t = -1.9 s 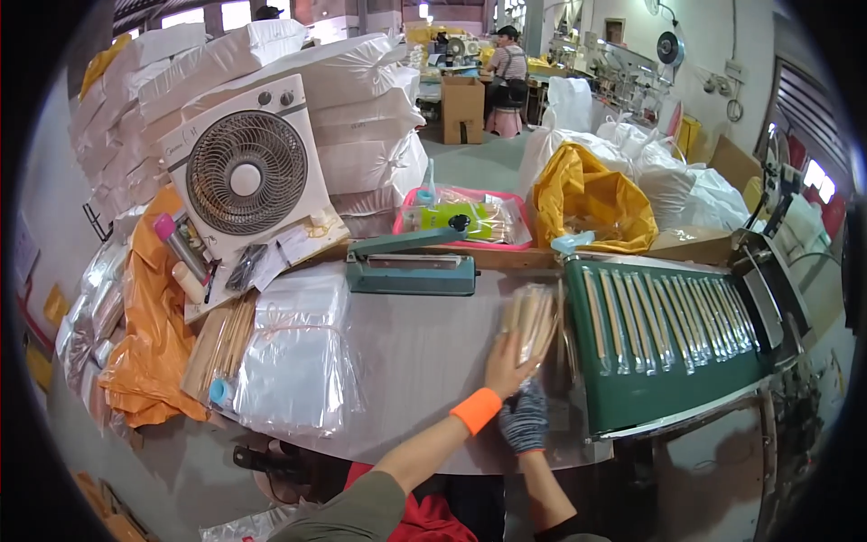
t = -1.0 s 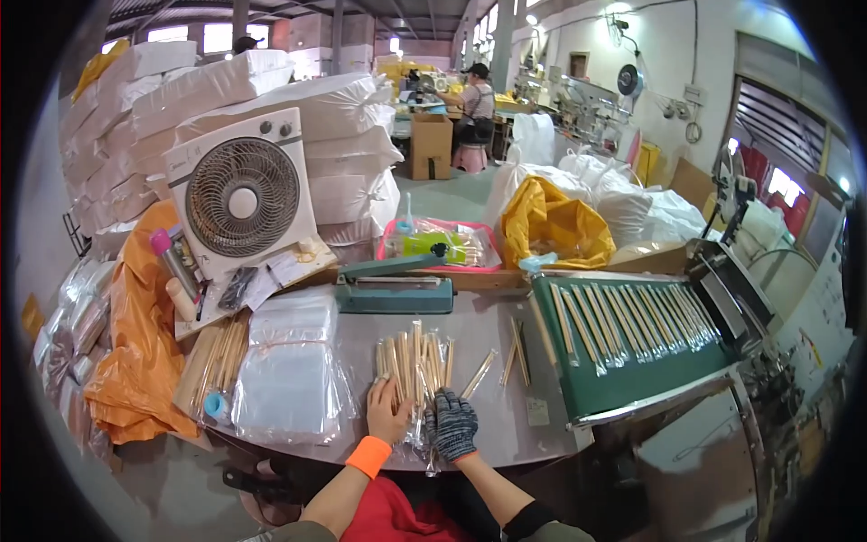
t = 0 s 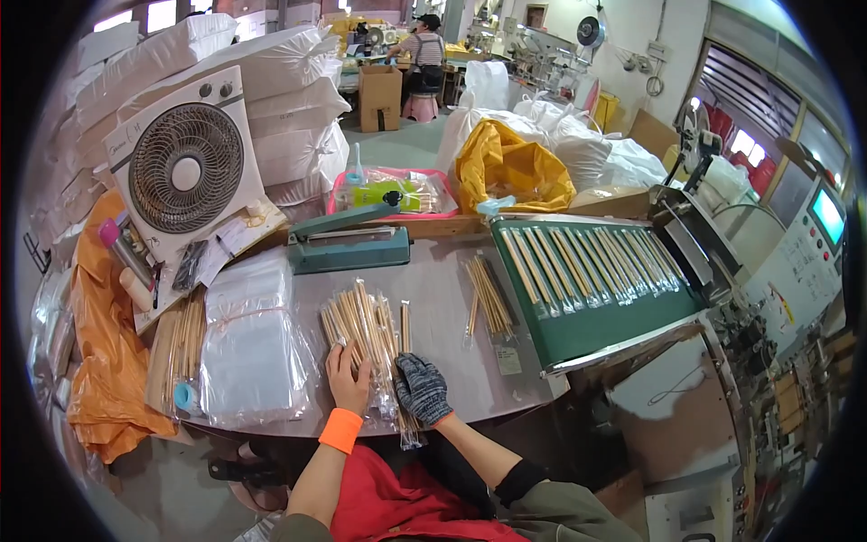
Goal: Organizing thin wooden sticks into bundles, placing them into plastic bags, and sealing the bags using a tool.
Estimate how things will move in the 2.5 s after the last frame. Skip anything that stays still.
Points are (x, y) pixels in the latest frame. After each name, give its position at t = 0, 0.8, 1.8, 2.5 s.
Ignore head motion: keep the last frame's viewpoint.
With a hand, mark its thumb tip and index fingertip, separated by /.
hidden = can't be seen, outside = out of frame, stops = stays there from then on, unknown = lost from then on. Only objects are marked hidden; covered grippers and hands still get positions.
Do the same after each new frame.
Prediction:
right hand: (399, 380)/(400, 361) (400, 376)/(402, 359) (425, 378)/(429, 350) (423, 376)/(427, 351)

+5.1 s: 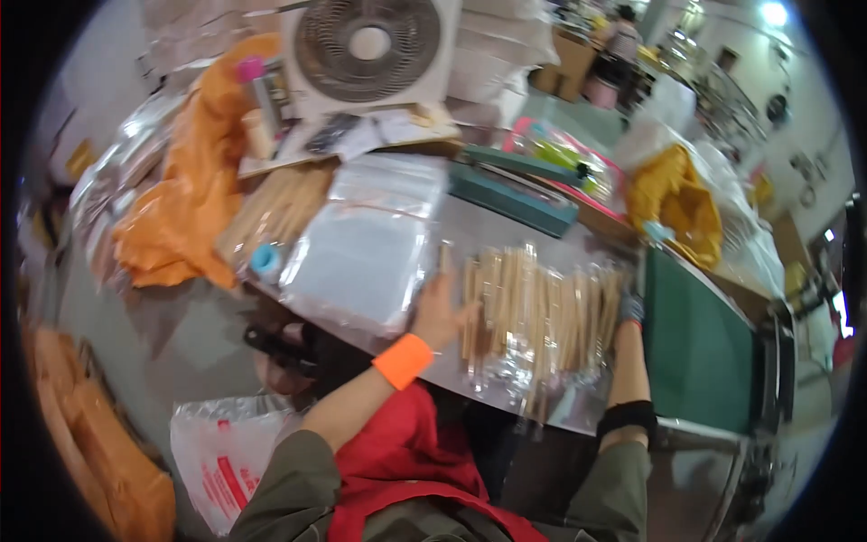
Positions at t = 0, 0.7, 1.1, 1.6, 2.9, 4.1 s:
bundle of wrapped wooden sticks: (535, 322) (446, 434) (440, 451) (438, 455) (457, 443) (504, 334)
clear plastic bag: hidden hidden hidden hidden (493, 379) (506, 327)
left hand: (473, 305)/(453, 271) (447, 440)/(420, 379) (463, 442)/(455, 398) (461, 441)/(447, 391) (431, 478)/(437, 473) (465, 301)/(481, 296)
right hand: (621, 280)/(636, 280) (479, 436)/(486, 419) (471, 420)/(473, 374) (448, 404)/(442, 381) (447, 454)/(469, 432) (557, 344)/(562, 322)

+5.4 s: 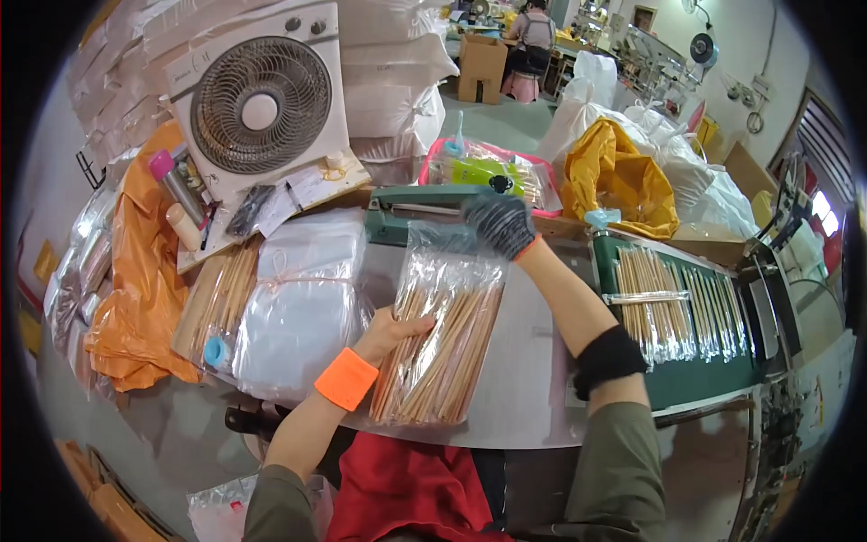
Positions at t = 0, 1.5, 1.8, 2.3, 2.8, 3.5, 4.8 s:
bundle of wrapped wooden sticks: (436, 350) (395, 362) (275, 519) (253, 513) (292, 516) hidden hidden
clear plastic bag: (440, 325) (395, 347) (268, 500) (251, 507) (292, 514) hidden hidden
bundle of wrapped wooden sticks: hidden hidden hidden hidden hidden (548, 310) (423, 348)
large plastic bag with red print: (237, 511) (284, 541) outside (236, 536) (256, 533) hidden (266, 501)
single wrapped pair of sticks: hidden hidden (429, 348) (429, 348) (429, 348) (479, 301) hidden
left hand: (426, 323)/(426, 315) outside/(308, 538) outside outside (327, 538)/(328, 530) (482, 314)/(491, 305) (418, 360)/(402, 336)
right hand: (479, 214)/(478, 208) (427, 320)/(421, 315) (300, 497)/(284, 473) (294, 539)/(271, 532) (358, 498)/(347, 480) (548, 375)/(562, 364) (448, 402)/(449, 368)

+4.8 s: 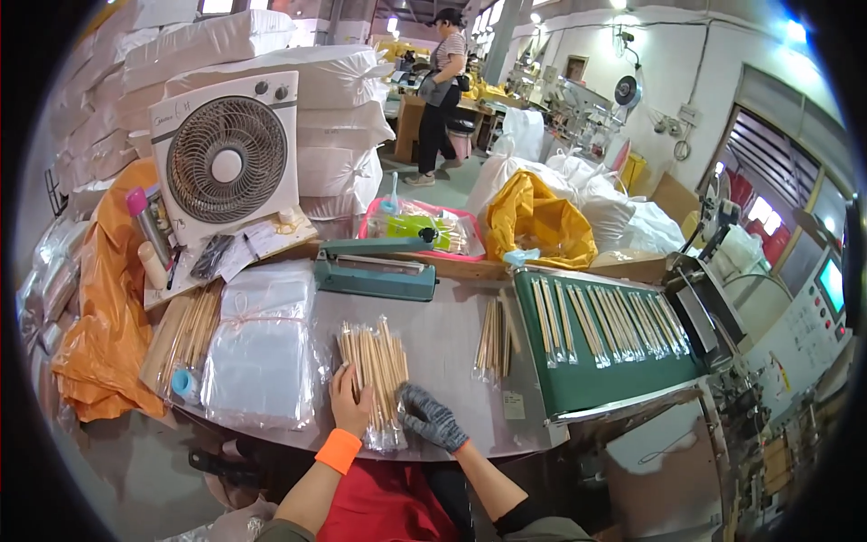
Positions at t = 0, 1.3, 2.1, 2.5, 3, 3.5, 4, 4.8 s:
bundle of wrapped wooden sticks: (373, 377) (376, 373) (398, 366) (390, 362) (385, 364) (387, 364) (392, 364) (399, 370)
left hand: (369, 388)/(353, 367) (380, 391)/(362, 366) (387, 376)/(373, 351) (364, 372)/(356, 351) (362, 368)/(365, 359) (361, 366)/(361, 359) (363, 365)/(364, 357) (376, 376)/(375, 365)
right hand: (400, 423)/(397, 394) (400, 404)/(401, 388) (471, 355)/(497, 335) (409, 397)/(422, 370) (407, 395)/(421, 370) (407, 395)/(420, 371) (410, 395)/(423, 370) (437, 366)/(450, 349)

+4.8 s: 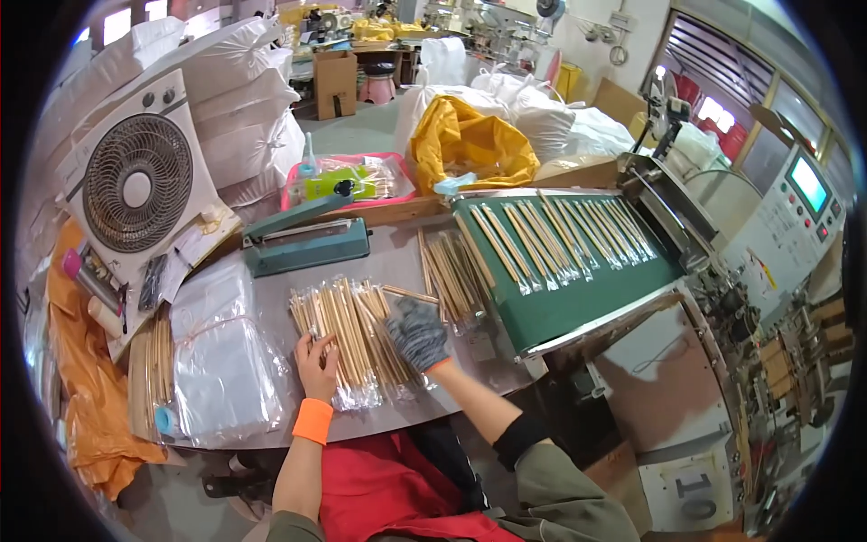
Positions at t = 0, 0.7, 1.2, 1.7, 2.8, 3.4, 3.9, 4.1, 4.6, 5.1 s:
bundle of wrapped wooden sticks: (352, 339) (357, 336) (378, 340) (380, 334) (370, 457) (389, 487) (385, 502) (395, 491) (408, 517) (393, 496)
clear plastic bag: hidden hidden hidden hidden hidden hidden hidden hidden (283, 391) (306, 397)
left hand: (330, 352)/(327, 340) (336, 353)/(331, 339) (334, 360)/(328, 345) (345, 351)/(338, 334) (381, 475)/(327, 433) (399, 484)/(368, 443) (347, 472)/(337, 456) (223, 418)/(218, 411) (349, 443)/(346, 438) (338, 456)/(337, 456)
right hand: (388, 324)/(399, 303) (402, 344)/(404, 318) (532, 235)/(540, 216) (564, 229)/(568, 232) (393, 446)/(392, 424) (380, 450)/(361, 397) (347, 446)/(335, 444) (353, 440)/(346, 439) (374, 500)/(359, 489) (335, 444)/(334, 426)

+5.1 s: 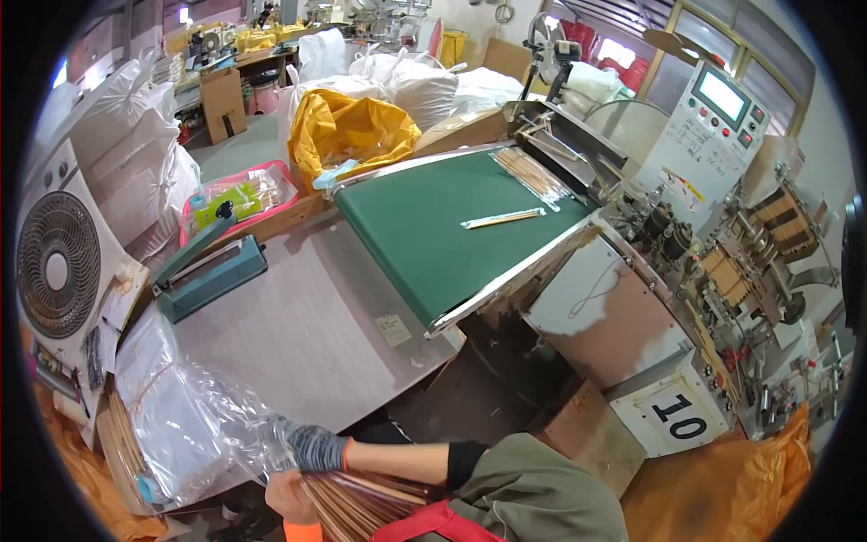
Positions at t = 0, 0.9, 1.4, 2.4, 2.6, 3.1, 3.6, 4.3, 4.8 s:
bundle of wrapped wooden sticks: (355, 501) (327, 440) (325, 440) (348, 478) (348, 478) (337, 483) (342, 492) (331, 497) (330, 492)
clear plastic bag: (244, 427) (284, 425) (286, 428) (321, 445) (321, 445) (306, 445) (311, 451) (300, 457) (292, 442)
few loose sticks in wrappers: hidden (539, 158) (533, 155) (256, 311) (236, 331) (295, 370) (272, 391) (289, 413) (340, 267)
left hand: (289, 476)/(290, 476) (354, 471)/(340, 460) (354, 467)/(339, 455) (260, 315)/(249, 279) (259, 366)/(276, 354) (315, 479)/(336, 478) (330, 473)/(341, 458) (323, 480)/(339, 476) (299, 425)/(316, 434)
right hand: (287, 465)/(280, 448) (529, 161)/(546, 148) (532, 163)/(538, 143) (212, 291)/(199, 265) (206, 312)/(199, 303) (273, 311)/(274, 314) (245, 320)/(239, 327) (275, 421)/(277, 422) (386, 133)/(376, 135)

